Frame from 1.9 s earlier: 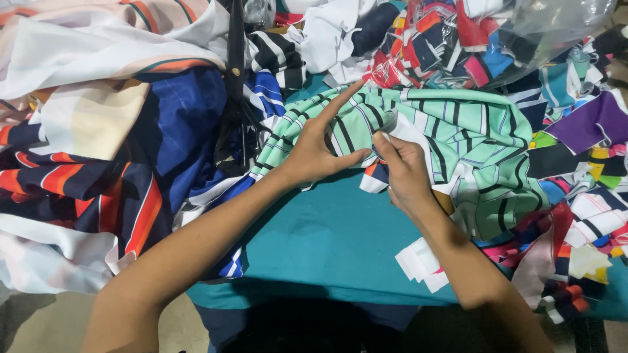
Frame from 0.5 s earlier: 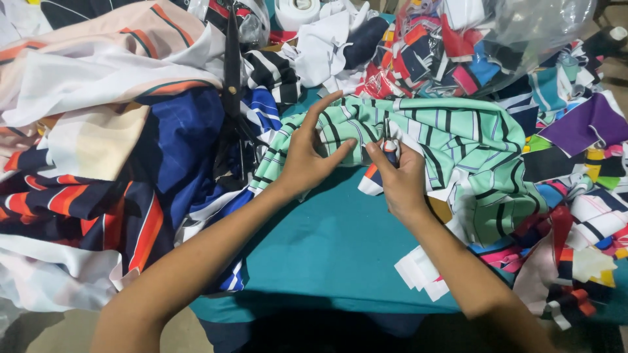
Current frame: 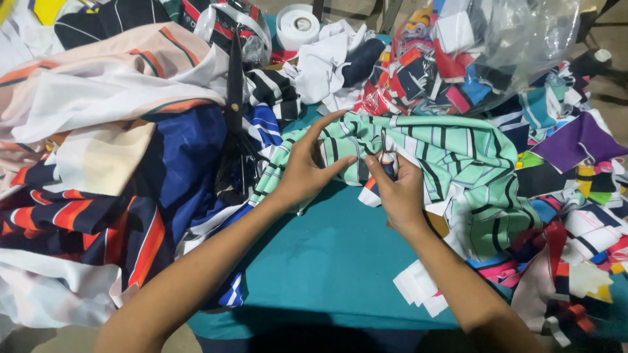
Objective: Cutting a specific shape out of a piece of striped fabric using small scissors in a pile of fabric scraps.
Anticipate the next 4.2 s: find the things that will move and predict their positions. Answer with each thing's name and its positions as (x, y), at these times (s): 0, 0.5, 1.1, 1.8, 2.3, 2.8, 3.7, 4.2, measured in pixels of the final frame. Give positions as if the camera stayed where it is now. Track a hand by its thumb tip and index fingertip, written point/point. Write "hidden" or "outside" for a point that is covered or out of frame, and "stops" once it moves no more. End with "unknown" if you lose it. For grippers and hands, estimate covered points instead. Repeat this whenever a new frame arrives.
small thread snips: (387, 158) (377, 155) (366, 166) (384, 163) (382, 160) (383, 163) (368, 171) (377, 166)
left hand: (351, 162)/(341, 109) (346, 152)/(329, 98) (352, 162)/(327, 101) (357, 162)/(343, 107) (342, 139)/(309, 98) (330, 133)/(326, 120) (349, 145)/(330, 111) (340, 147)/(315, 108)
right hand: (366, 155)/(370, 168) (369, 160)/(363, 165) (366, 162)/(361, 195) (360, 153)/(369, 175) (363, 165)/(375, 184) (365, 170)/(376, 185) (352, 180)/(362, 194) (379, 172)/(359, 175)

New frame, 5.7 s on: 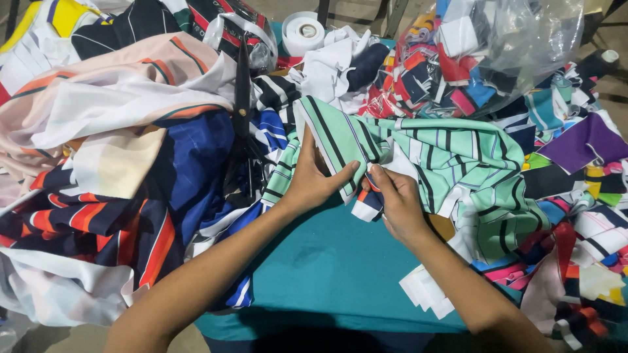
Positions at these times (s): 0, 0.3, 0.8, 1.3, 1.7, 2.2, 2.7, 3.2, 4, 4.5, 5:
left hand: (356, 162)/(322, 104) (356, 162)/(325, 106) (357, 162)/(318, 101) (351, 158)/(324, 121) (359, 162)/(342, 155) (356, 154)/(353, 151) (351, 159)/(348, 154) (350, 160)/(347, 155) (352, 158)/(347, 150) (358, 160)/(349, 154) (350, 162)/(344, 156)

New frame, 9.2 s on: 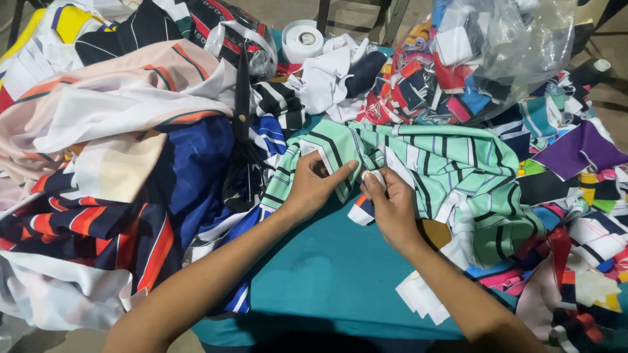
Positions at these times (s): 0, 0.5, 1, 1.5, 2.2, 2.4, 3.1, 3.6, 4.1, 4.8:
left hand: (346, 166)/(342, 167) (349, 165)/(345, 168) (347, 165)/(346, 164) (351, 165)/(349, 163) (350, 166)/(348, 168) (349, 168)/(346, 170) (353, 169)/(351, 168) (354, 170)/(352, 163) (355, 161)/(354, 154) (354, 166)/(353, 161)

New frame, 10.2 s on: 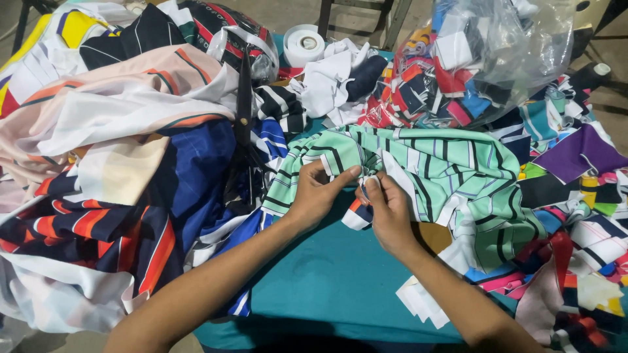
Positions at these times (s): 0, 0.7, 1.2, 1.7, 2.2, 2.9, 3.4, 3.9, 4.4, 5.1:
left hand: (360, 170)/(360, 161) (344, 166)/(343, 161) (349, 170)/(347, 164) (349, 167)/(346, 162) (349, 168)/(346, 164) (350, 168)/(347, 168) (351, 170)/(349, 170) (350, 171)/(349, 169) (351, 168)/(347, 157) (352, 167)/(346, 157)
right hand: (369, 177)/(366, 197) (366, 181)/(356, 191) (367, 178)/(365, 194) (365, 180)/(364, 195) (364, 179)/(361, 193) (363, 176)/(362, 191) (363, 177)/(363, 193) (364, 176)/(366, 194) (369, 179)/(360, 194) (367, 179)/(354, 187)

